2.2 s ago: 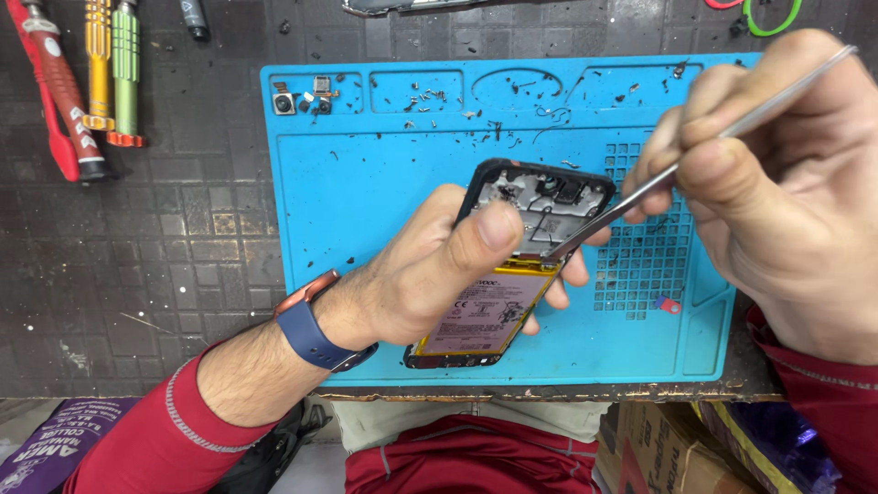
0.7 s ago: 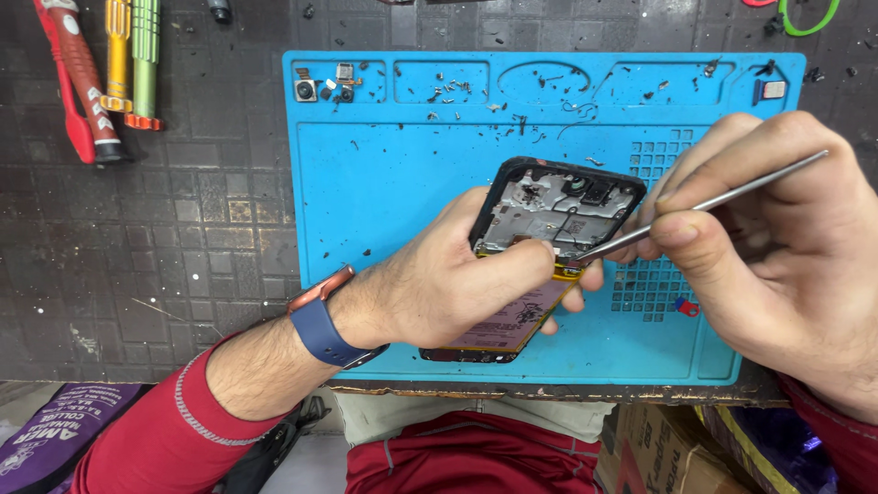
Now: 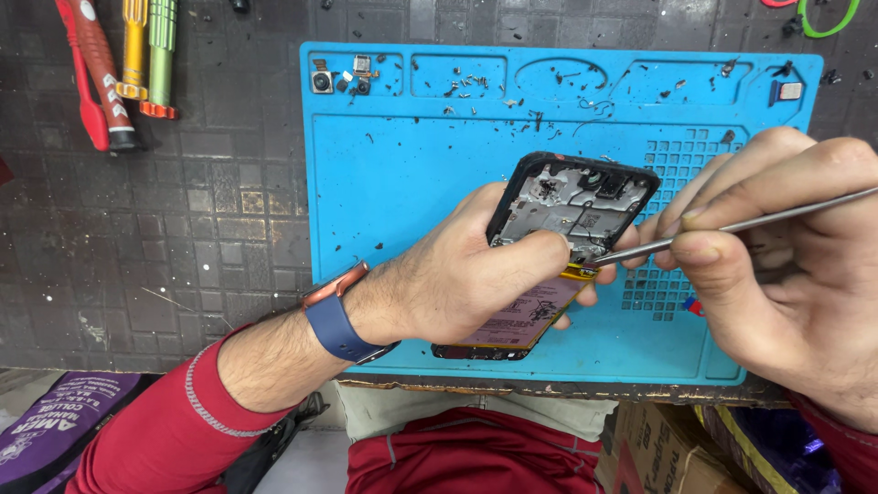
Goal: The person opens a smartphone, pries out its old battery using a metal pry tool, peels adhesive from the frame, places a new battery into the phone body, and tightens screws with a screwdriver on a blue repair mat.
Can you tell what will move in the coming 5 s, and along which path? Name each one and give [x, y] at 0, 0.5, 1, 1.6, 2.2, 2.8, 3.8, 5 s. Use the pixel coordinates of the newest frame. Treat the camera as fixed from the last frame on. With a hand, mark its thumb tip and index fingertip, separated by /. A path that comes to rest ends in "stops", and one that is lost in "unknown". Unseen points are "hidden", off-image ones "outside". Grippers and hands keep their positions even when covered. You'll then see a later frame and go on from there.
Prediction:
opened black smartphone body: [546, 257] [545, 255] [532, 245] [529, 242] [526, 243] [529, 246] [526, 242] [507, 225]
yellow-edged phone battery: [521, 309] [522, 304] [526, 292] [527, 291] [528, 292] [529, 294] [530, 296] [521, 280]
metal tweezers-style pry tool: [741, 226] [714, 196] [738, 195] [744, 194] [742, 185] [737, 167] [750, 283] [714, 200]
left hand: [572, 239]/[627, 241] [563, 240]/[618, 230] [542, 230]/[610, 199] [536, 228]/[606, 192] [539, 232]/[600, 209] [542, 227]/[600, 209] [538, 233]/[588, 199] [521, 212]/[568, 171]
right hand: [679, 242]/[720, 197] [691, 199]/[721, 174] [805, 188]/[739, 182] [799, 178]/[768, 189] [740, 188]/[722, 171] [681, 192]/[665, 192] [646, 266]/[684, 241] [623, 234]/[631, 228]

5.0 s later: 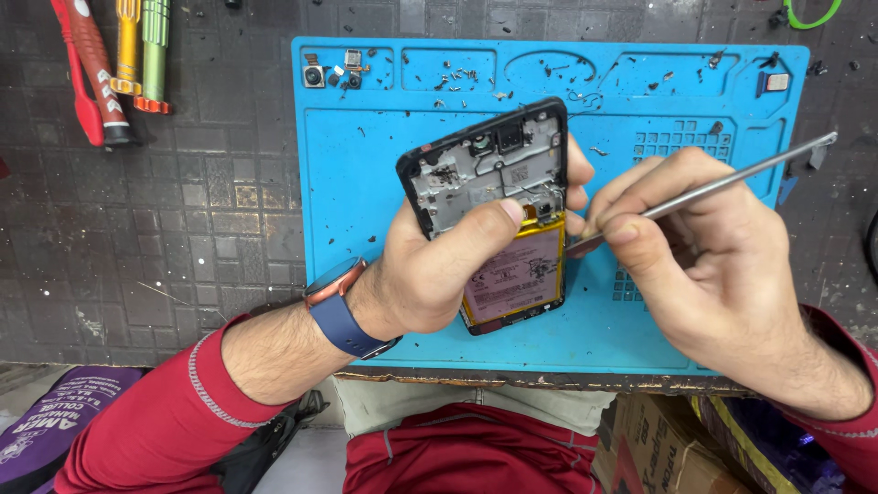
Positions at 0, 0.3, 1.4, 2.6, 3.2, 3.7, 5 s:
opened black smartphone body: [498, 217] [495, 213] [497, 214] [483, 184] [480, 195] [490, 217] [450, 185]
yellow-edged phone battery: [512, 272] [509, 269] [529, 303] [558, 313] [569, 298] [567, 335] [823, 100]
metal tweezers-style pry tool: [702, 191] [706, 204] [692, 412] [741, 389] [746, 301] hidden hidden
left hand: [512, 204]/[558, 163] [508, 202]/[554, 162] [512, 206]/[566, 172] [527, 230]/[525, 122] [533, 237]/[522, 142] [531, 251]/[525, 158] [459, 202]/[498, 130]
right hand: [613, 226]/[621, 220] [605, 231]/[615, 221] [564, 336]/[622, 347] [585, 354]/[676, 371] [588, 312]/[668, 304] [568, 343]/[633, 336] outside/[789, 161]

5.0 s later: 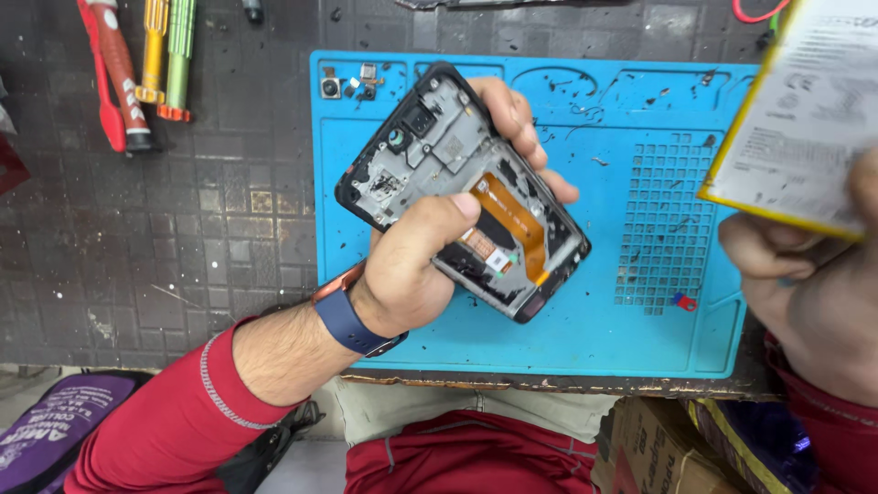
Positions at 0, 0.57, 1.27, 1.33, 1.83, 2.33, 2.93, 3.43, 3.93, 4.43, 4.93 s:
opened black smartphone body: [461, 192] [506, 256] [495, 244] [493, 243] [509, 249] [488, 224] [475, 214] [479, 220] [487, 231] [468, 204] [498, 233]
yellow-edged phone battery: [809, 117] [612, 197] [607, 193] [607, 193] [620, 182] [718, 257] [820, 334] [832, 357] outside outside outside
metal tweezers-style pry tool: hidden [720, 170] [812, 79] [821, 70] outside stops
left hand: [469, 208]/[506, 140] [484, 264]/[569, 219] [487, 251]/[519, 235] [483, 252]/[517, 235] [492, 279]/[584, 169] [466, 240]/[536, 172] [463, 231]/[519, 155] [467, 240]/[527, 180] [473, 218]/[574, 167] [436, 194]/[519, 129] [500, 200]/[562, 161]
right hand: outside/[779, 173] [706, 209]/[679, 203] outside/[875, 51] [870, 52]/[846, 92] [660, 187]/[684, 145] [793, 426]/outside [761, 355]/outside [791, 359]/[847, 341] outside outside [870, 27]/[825, 55]

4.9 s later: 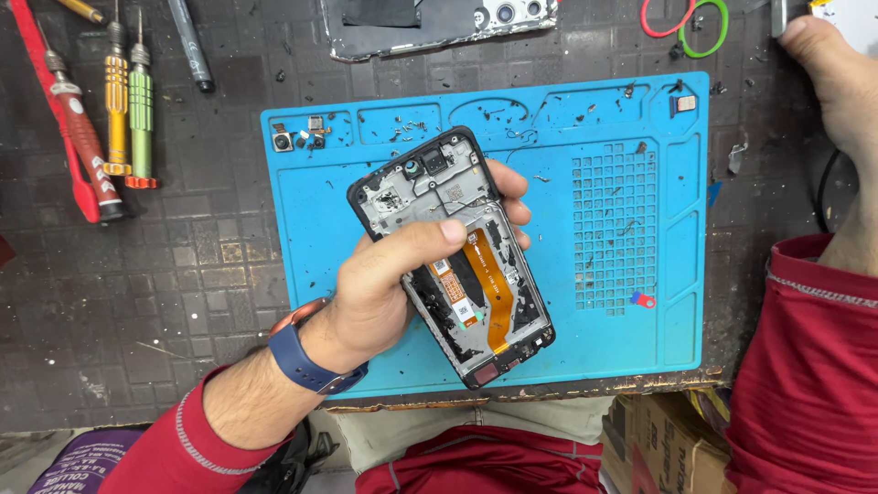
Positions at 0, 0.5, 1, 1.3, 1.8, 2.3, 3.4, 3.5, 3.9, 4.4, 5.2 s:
opened black smartphone body: [453, 257] [436, 239] [474, 279] [473, 279] [472, 269] [467, 266] [456, 249] [456, 248] [453, 250] [426, 236] [445, 221]
yellow-edged phone battery: [851, 19] [796, 72] stops
left hand: [447, 227]/[507, 182] [433, 200]/[493, 153] [458, 185]/[531, 196] [466, 191]/[533, 197] [452, 190]/[527, 192] [458, 195]/[522, 190] [445, 180]/[512, 170] [442, 177]/[510, 169] [446, 179]/[506, 168] [401, 184]/[459, 144] [287, 192]/[409, 123]
right hand: [790, 18]/[757, 46] [568, 216]/[622, 145] [523, 240]/[516, 199] [527, 233]/[523, 206] [532, 208]/[545, 198] [516, 211]/[516, 193] [548, 187]/[568, 177] [547, 184]/[571, 174] [551, 187]/[568, 171] [563, 166]/[563, 124] [551, 246]/[524, 212]

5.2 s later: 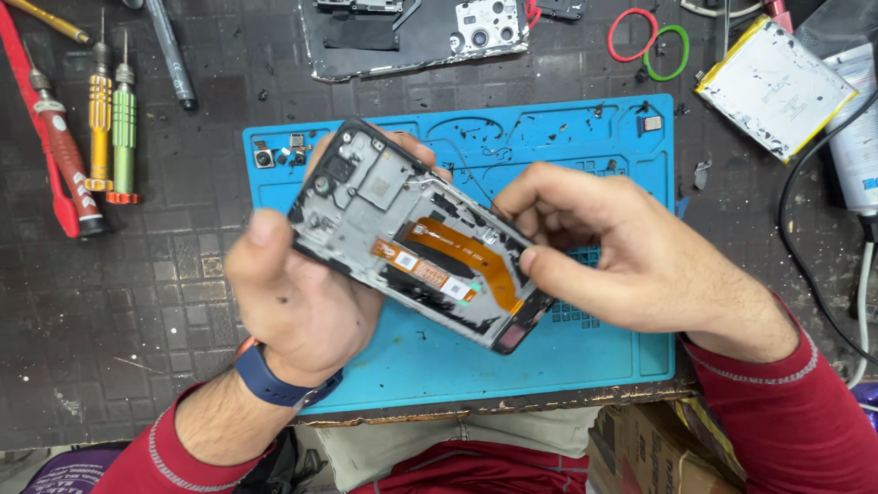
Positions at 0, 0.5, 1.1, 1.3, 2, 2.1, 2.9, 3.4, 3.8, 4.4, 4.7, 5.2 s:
opened black smartphone body: [418, 236] [481, 307] [471, 309] [470, 309] [462, 291] stops
pink precision screwdriver: [778, 14] [778, 14] [778, 14] [778, 14] hidden hidden hidden hidden [777, 131] [779, 155] [755, 145] [770, 152]
left hand: [263, 209]/[387, 141] [410, 194]/[401, 186] [487, 302]/[484, 248] [464, 282]/[484, 257] [464, 277]/[479, 258] [463, 276]/[478, 258] [466, 269]/[478, 253] [465, 254]/[476, 241] [463, 218]/[462, 211] [393, 177]/[404, 178] [443, 206]/[440, 204] [472, 234]/[455, 222]
right hand: [527, 260]/[501, 226] [546, 272]/[514, 261] [519, 262]/[534, 250] [608, 140]/[626, 145] [788, 6]/[788, 35] [779, 7]/[782, 28] [798, 57]/[783, 69] [723, 106]/[711, 116] [717, 114]/[709, 123] [731, 120]/[724, 129] [733, 123]/[729, 132] [782, 134]/[782, 144]

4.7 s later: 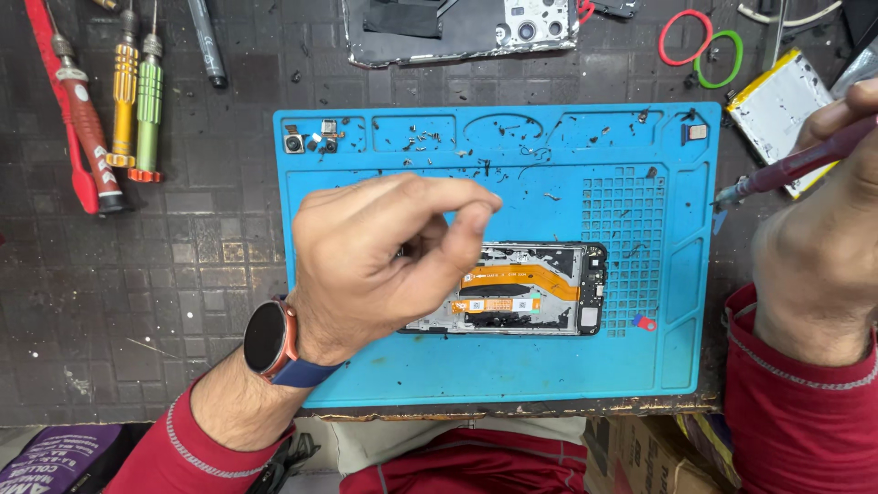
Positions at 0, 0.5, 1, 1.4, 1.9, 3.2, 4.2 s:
opened black smartphone body: [495, 288] [495, 288] [495, 288] [495, 288] [495, 288] [495, 288] [479, 263]
pink precision screwdriver: [803, 162] [818, 170] [832, 178] [843, 184] [635, 245] [632, 291] [627, 266]
left hand: [480, 205]/[478, 203] [507, 235]/[492, 223] [510, 239]/[495, 233] [521, 252]/[507, 246] [528, 317]/[527, 286] [502, 340]/[521, 278] [495, 312]/[494, 257]
right hand: [779, 136]/[772, 145] [826, 151]/[823, 161] [837, 156]/[836, 165] [828, 135]/[831, 143] [651, 205]/[704, 180] [623, 283]/[681, 290] [649, 267]/[670, 261]

